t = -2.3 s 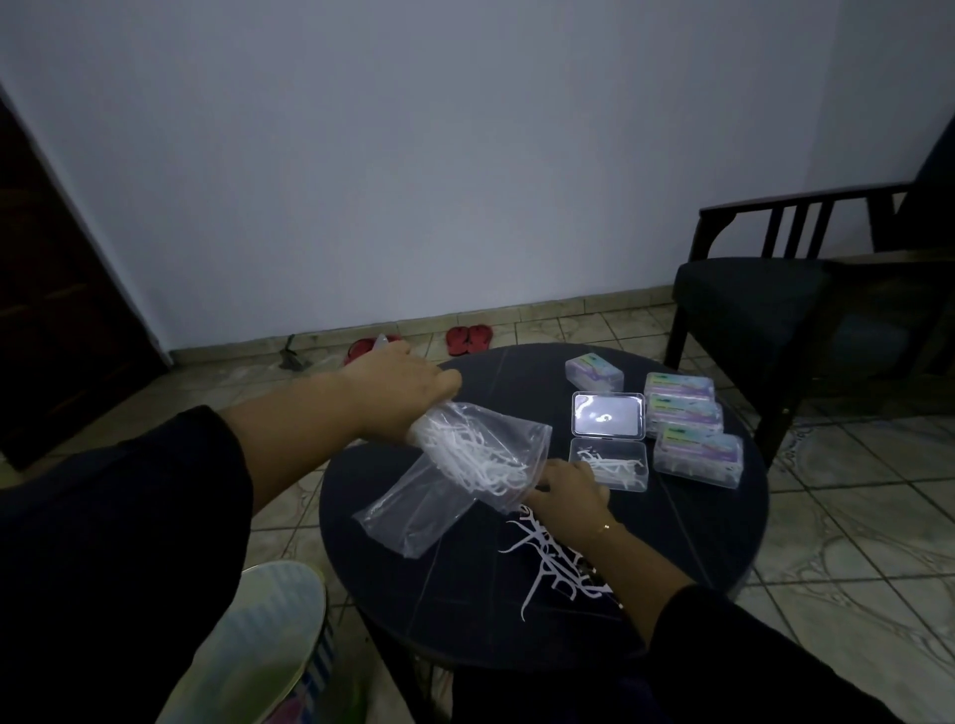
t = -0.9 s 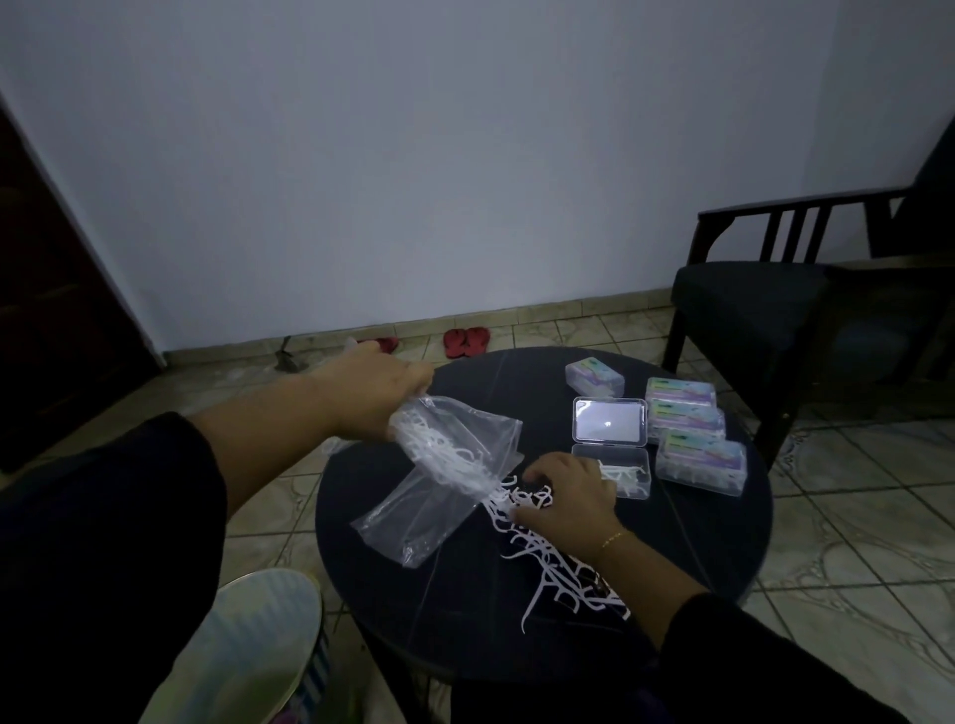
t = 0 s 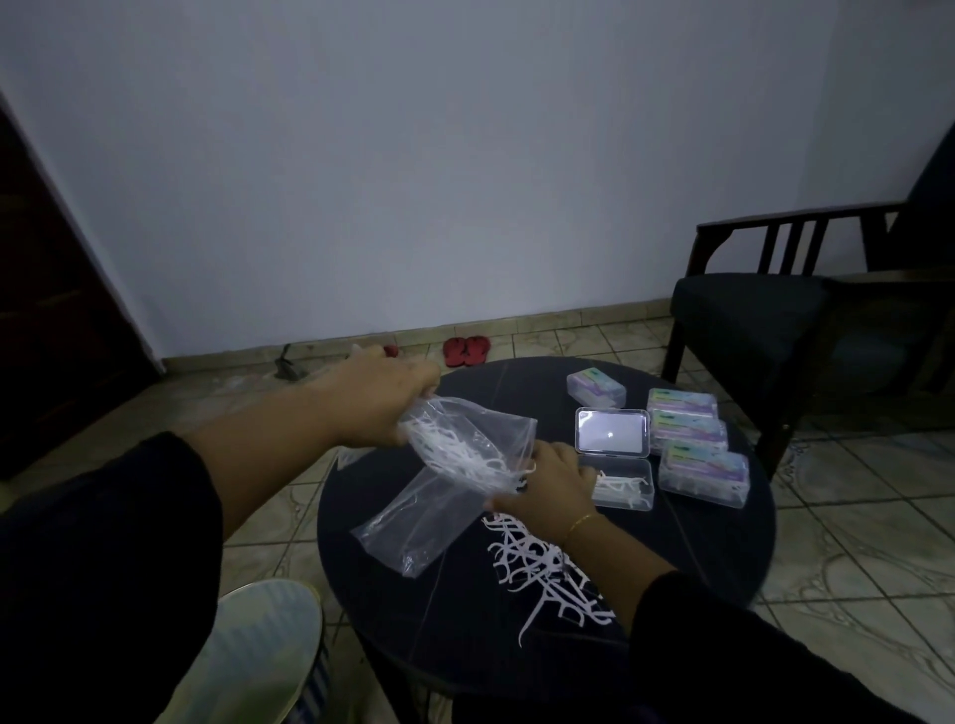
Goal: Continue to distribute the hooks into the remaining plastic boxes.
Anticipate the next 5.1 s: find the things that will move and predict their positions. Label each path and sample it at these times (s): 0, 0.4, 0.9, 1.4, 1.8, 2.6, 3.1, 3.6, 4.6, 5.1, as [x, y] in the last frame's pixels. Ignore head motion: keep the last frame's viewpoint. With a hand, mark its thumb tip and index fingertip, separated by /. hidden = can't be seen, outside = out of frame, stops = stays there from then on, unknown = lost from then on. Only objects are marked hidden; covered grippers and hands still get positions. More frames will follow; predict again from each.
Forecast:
clear plastic bag of floss picks: [466, 440] [463, 442] [444, 488] [423, 475] [405, 481] stops
bunch of white floss picks: [485, 469] [531, 514] [524, 534] [494, 520] [526, 531] [521, 525] [521, 525] [521, 525] [539, 520] [553, 505]
left hand: [430, 431]/[429, 398] [427, 442]/[434, 403] [416, 515]/[422, 434] [408, 515]/[400, 418] [520, 542]/[470, 497] [504, 554]/[505, 525] [514, 552]/[503, 509] [626, 523]/[594, 447] [549, 527]/[550, 500] [547, 512]/[537, 515]
right hand: [485, 497]/[502, 453] [542, 501]/[554, 500] [522, 579]/[543, 504] [500, 524]/[516, 479] [540, 582]/[581, 536] [596, 558]/[606, 547] [602, 540]/[621, 555] [612, 485]/[617, 499] [581, 560]/[599, 520] [606, 549]/[618, 537]

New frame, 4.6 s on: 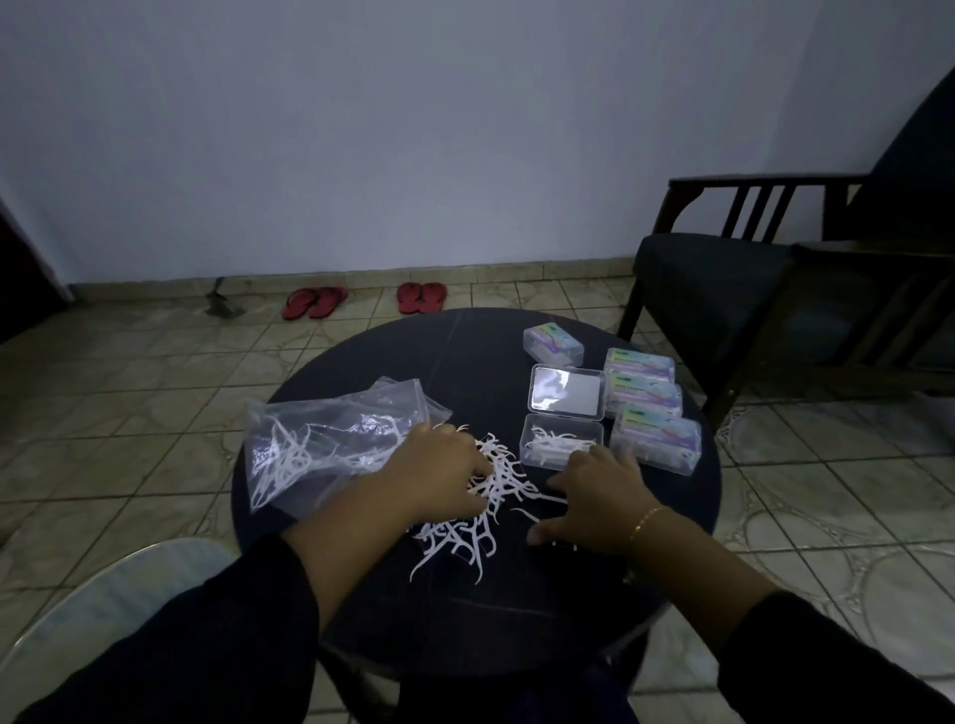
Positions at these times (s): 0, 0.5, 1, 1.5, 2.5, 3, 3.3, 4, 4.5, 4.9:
bunch of white floss picks: [480, 493] [497, 476] [484, 494] stops
left hand: [493, 492]/[496, 462] [492, 476]/[481, 478] [485, 423]/[485, 425] [544, 411]/[545, 408] [535, 432]/[549, 424] [542, 438]/[552, 432] [529, 432]/[549, 421] [493, 534]/[453, 484] [432, 507]/[434, 516] [460, 454]/[470, 438]
right hand: [524, 528]/[546, 484] [551, 515]/[563, 501] [552, 410]/[557, 410] [580, 468]/[577, 450] [557, 493]/[567, 460] [562, 478]/[566, 433] [560, 495]/[566, 452] [494, 485]/[514, 472] [543, 478]/[551, 479] [561, 416]/[565, 412]

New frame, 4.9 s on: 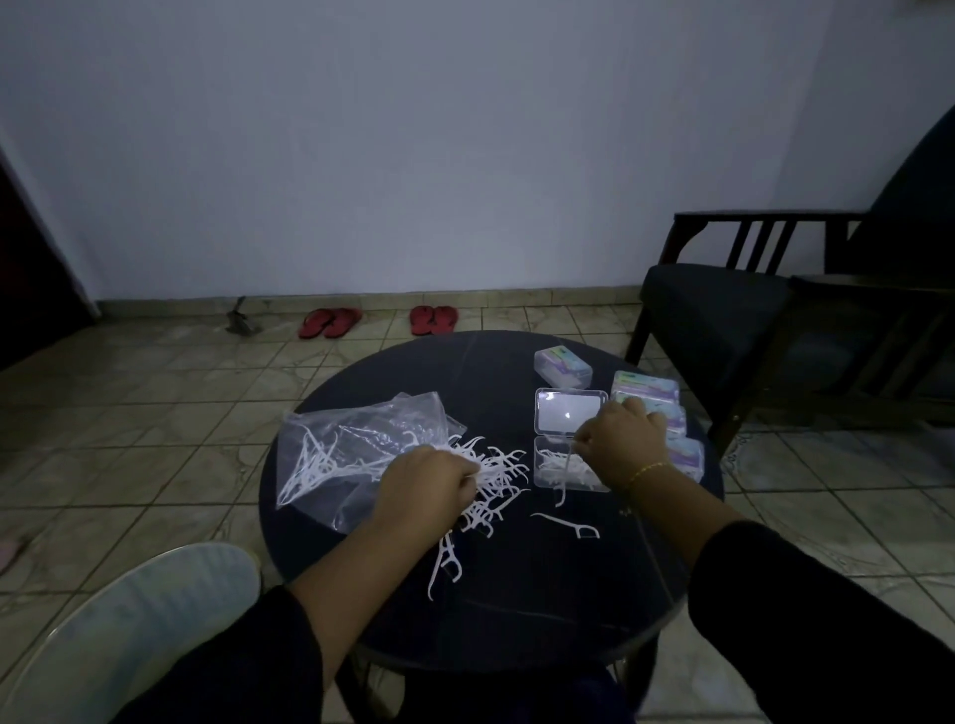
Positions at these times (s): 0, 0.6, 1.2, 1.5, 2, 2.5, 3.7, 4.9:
left hand: [475, 465]/[484, 451] [574, 443]/[572, 434] [551, 466]/[556, 462] [516, 485]/[523, 496] [429, 535]/[475, 515] [454, 548]/[462, 527] [540, 464]/[547, 460] [462, 502]/[457, 478]
right hand: [570, 432]/[574, 429] [601, 482]/[601, 465] [572, 490]/[575, 455] [571, 513]/[547, 484] [547, 516]/[538, 504] [549, 531]/[561, 516] [587, 473]/[598, 450] [554, 496]/[562, 480]

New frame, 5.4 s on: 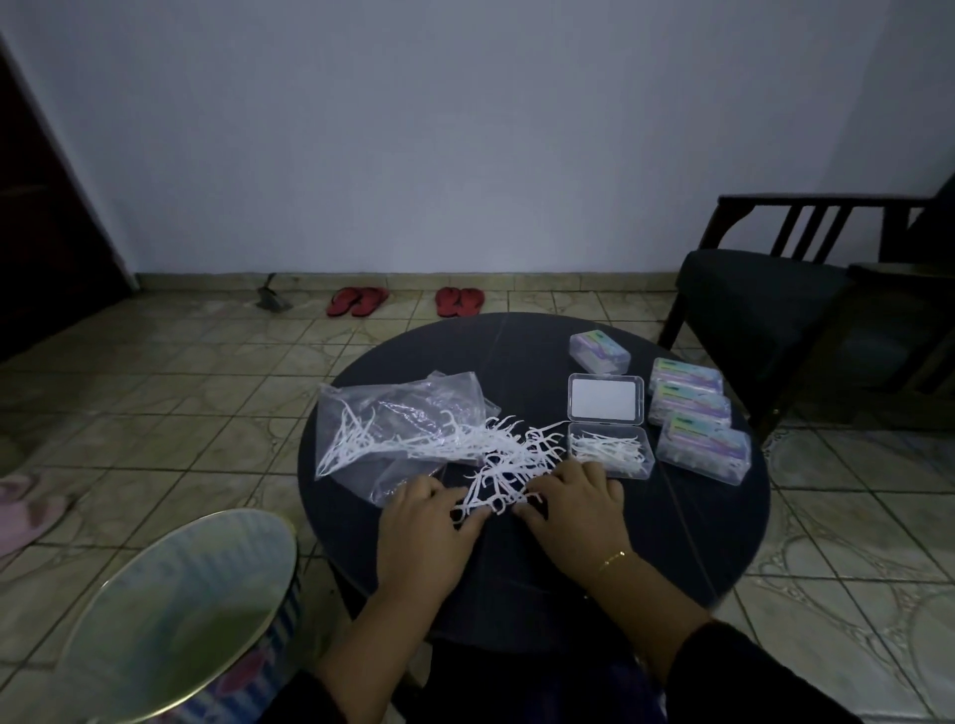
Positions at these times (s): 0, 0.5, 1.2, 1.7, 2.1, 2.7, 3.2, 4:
bunch of white floss picks: [510, 458] [510, 458] [510, 458] [524, 477] [525, 459] [526, 446] stops
left hand: [488, 499]/[467, 476] [471, 492]/[470, 475] [485, 503]/[482, 476] [486, 493]/[486, 485] [492, 488]/[486, 481] [549, 417]/[547, 417] [598, 418]/[602, 413] [571, 457]/[577, 430]
right hand: [511, 496]/[522, 476] [518, 497]/[551, 470] [530, 497]/[553, 485] [566, 511]/[580, 511] [610, 456]/[622, 463] [639, 407]/[636, 427] [634, 427]/[627, 415] [612, 457]/[606, 438]

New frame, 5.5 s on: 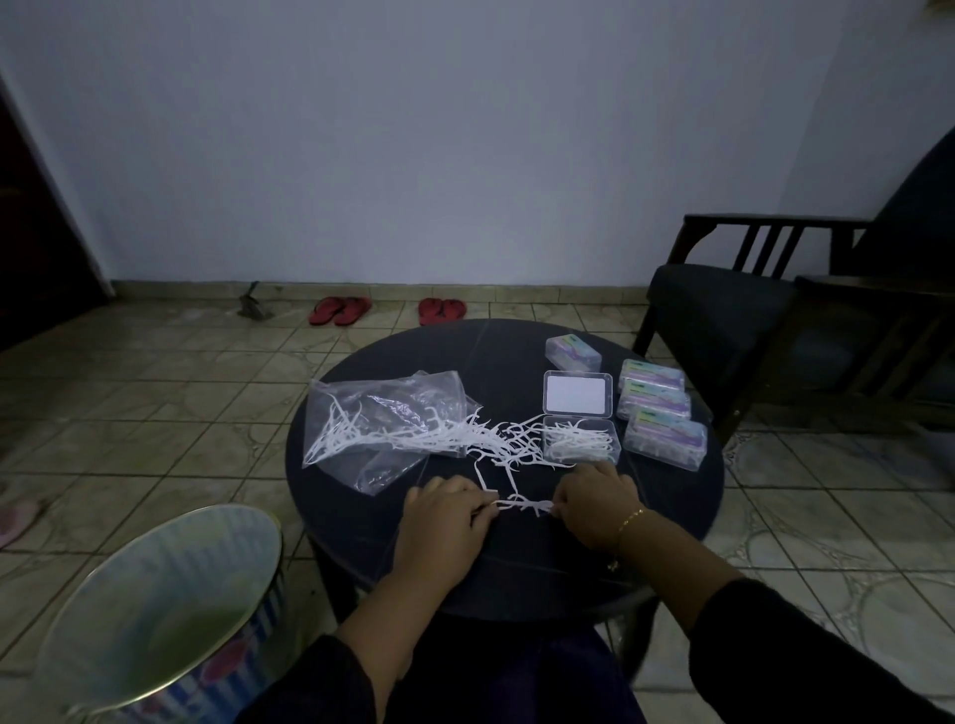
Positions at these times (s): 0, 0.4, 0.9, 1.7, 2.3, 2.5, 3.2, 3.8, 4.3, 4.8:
left hand: [499, 496]/[501, 484] [500, 503]/[513, 486] [506, 472]/[532, 460] [504, 481]/[505, 458] [512, 487]/[509, 486] [527, 464]/[523, 463] [578, 434]/[562, 401] [583, 460]/[566, 420] [587, 465]/[570, 420] [513, 496]/[521, 457]
right hand: [549, 500]/[554, 492] [580, 492]/[570, 493] [562, 489]/[567, 480] [582, 421]/[591, 410] [579, 442]/[571, 437] [583, 448]/[576, 444] [591, 474]/[598, 433] [590, 463]/[586, 436] [602, 467]/[595, 429] [600, 518]/[590, 502]

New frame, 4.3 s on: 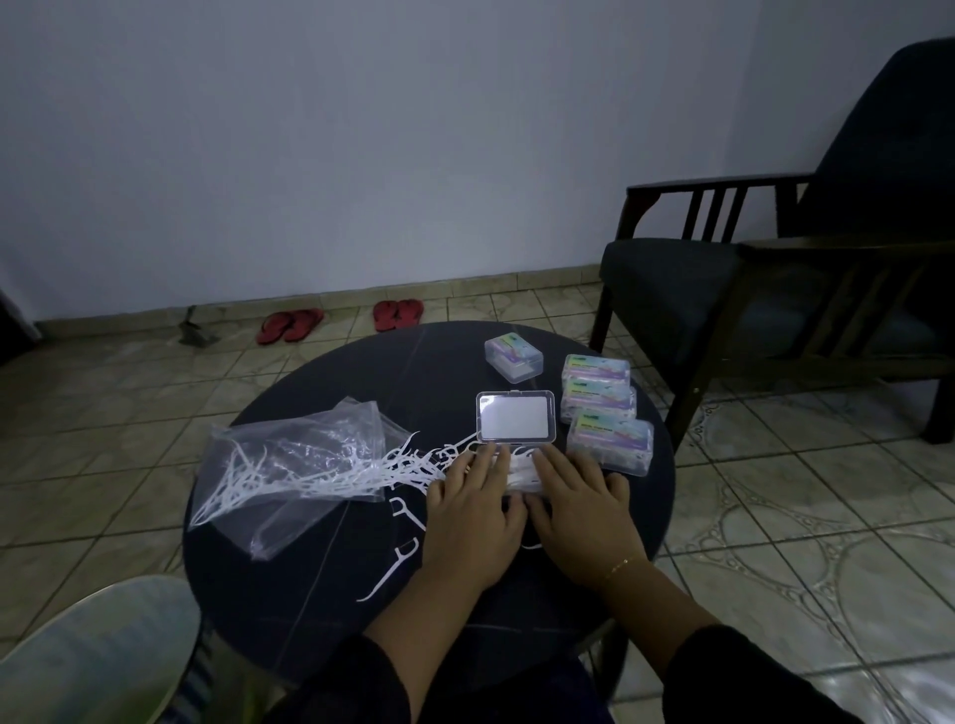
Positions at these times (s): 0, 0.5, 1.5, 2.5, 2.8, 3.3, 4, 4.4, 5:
left hand: [518, 493]/[504, 437] [435, 543]/[444, 493] [421, 482]/[433, 466] [489, 442]/[485, 458] [534, 452]/[532, 441] [488, 473]/[476, 445] [508, 471]/[501, 443] [514, 449]/[498, 417] [507, 445]/[506, 403]
right hand: [533, 495]/[532, 444] [536, 554]/[528, 532] [495, 519]/[505, 515] [545, 468]/[547, 451] [548, 468]/[553, 454] [541, 462]/[549, 430] [544, 460]/[542, 440] [545, 455]/[550, 433] [534, 460]/[535, 420]

